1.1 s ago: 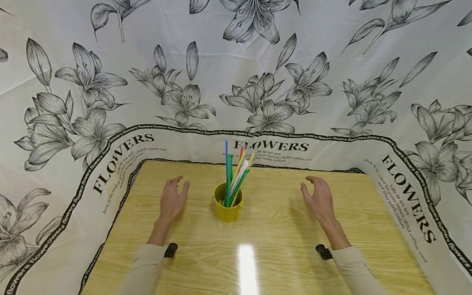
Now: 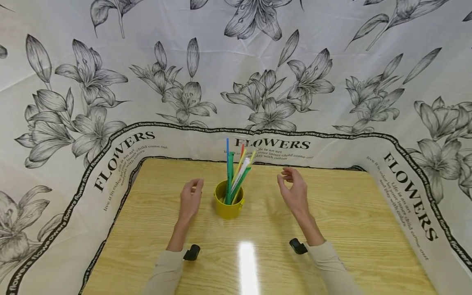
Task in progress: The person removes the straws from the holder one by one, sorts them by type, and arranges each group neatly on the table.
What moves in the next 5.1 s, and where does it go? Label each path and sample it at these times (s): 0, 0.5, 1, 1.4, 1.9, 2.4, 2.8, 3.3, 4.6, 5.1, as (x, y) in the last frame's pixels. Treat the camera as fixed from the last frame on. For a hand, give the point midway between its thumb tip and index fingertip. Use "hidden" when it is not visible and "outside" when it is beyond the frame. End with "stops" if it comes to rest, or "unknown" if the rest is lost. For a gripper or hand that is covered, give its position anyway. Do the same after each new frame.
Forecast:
yellow straw: (247, 166) (247, 166) (247, 166) (247, 166) (247, 166) (241, 171) (239, 170) (238, 169) (247, 171) (260, 167)
left hand: (211, 180) (217, 183) (222, 187) stops
right hand: (287, 172) (276, 171) (266, 172) (260, 173) (252, 174) (250, 174) (247, 174) (245, 174) (253, 172) (270, 162)

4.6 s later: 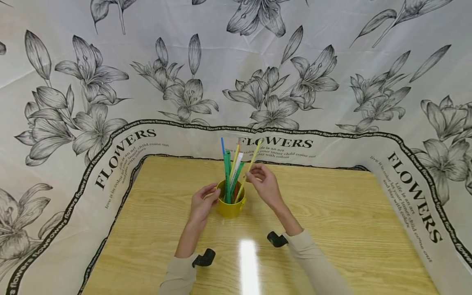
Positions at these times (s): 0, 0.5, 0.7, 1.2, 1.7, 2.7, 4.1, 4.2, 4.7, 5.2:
yellow straw: (249, 170) (262, 166) (267, 166) (271, 176) (270, 187) (261, 202) (255, 210) stops
right hand: (255, 171) (272, 161) (278, 159) (282, 167) (279, 178) (269, 194) (263, 196) (263, 195) (263, 185) (262, 175)

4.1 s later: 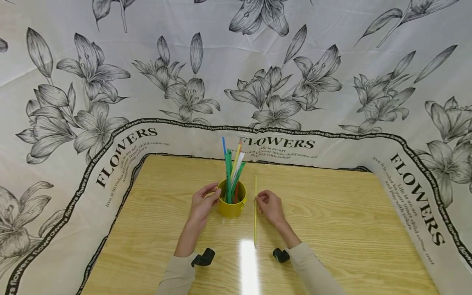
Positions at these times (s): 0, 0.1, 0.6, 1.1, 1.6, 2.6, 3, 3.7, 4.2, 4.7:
yellow straw: (234, 167) (234, 167) (234, 167) (234, 167) (234, 167) (234, 167) (233, 169) (234, 166) (246, 159) (256, 159)
right hand: (264, 196) (264, 195) (264, 185) (263, 175) (262, 163) (249, 147) (245, 147) (248, 141) (266, 129) (282, 126)

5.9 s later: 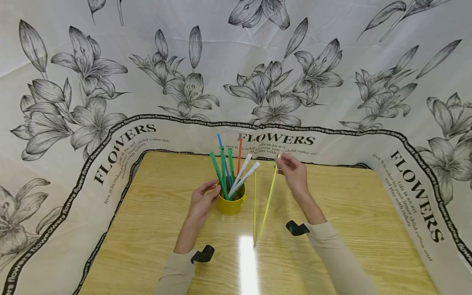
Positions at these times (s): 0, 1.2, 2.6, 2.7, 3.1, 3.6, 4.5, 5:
yellow straw: (269, 198) (260, 207) (255, 209) stops
right hand: (284, 157) (271, 172) (267, 174) (268, 172) (269, 162) (268, 148) (248, 148) (252, 143)

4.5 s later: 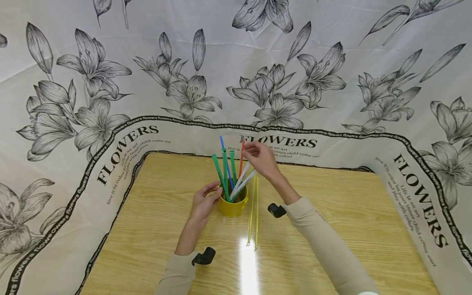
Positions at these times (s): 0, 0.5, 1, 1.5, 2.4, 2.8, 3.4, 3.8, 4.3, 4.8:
red straw: (241, 166) (245, 164) (253, 157) (263, 153) (294, 151) (293, 161) (282, 185) (278, 196) (270, 205) (266, 208)
right hand: (250, 150) (254, 145) (269, 133) (289, 125) (323, 133) (324, 142) (307, 162) (296, 171) (285, 176) (277, 179)

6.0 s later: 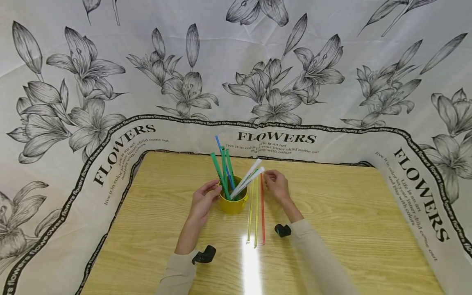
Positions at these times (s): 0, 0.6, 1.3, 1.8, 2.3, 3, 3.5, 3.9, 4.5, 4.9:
blue straw: (227, 166) (227, 166) (227, 166) (227, 166) (227, 166) (228, 165) (228, 153) (233, 143) (242, 140) (249, 133)
right hand: (272, 174) (270, 154) (257, 139) (239, 140) (228, 143) (228, 145) (235, 135) (243, 124) (261, 116) (275, 110)

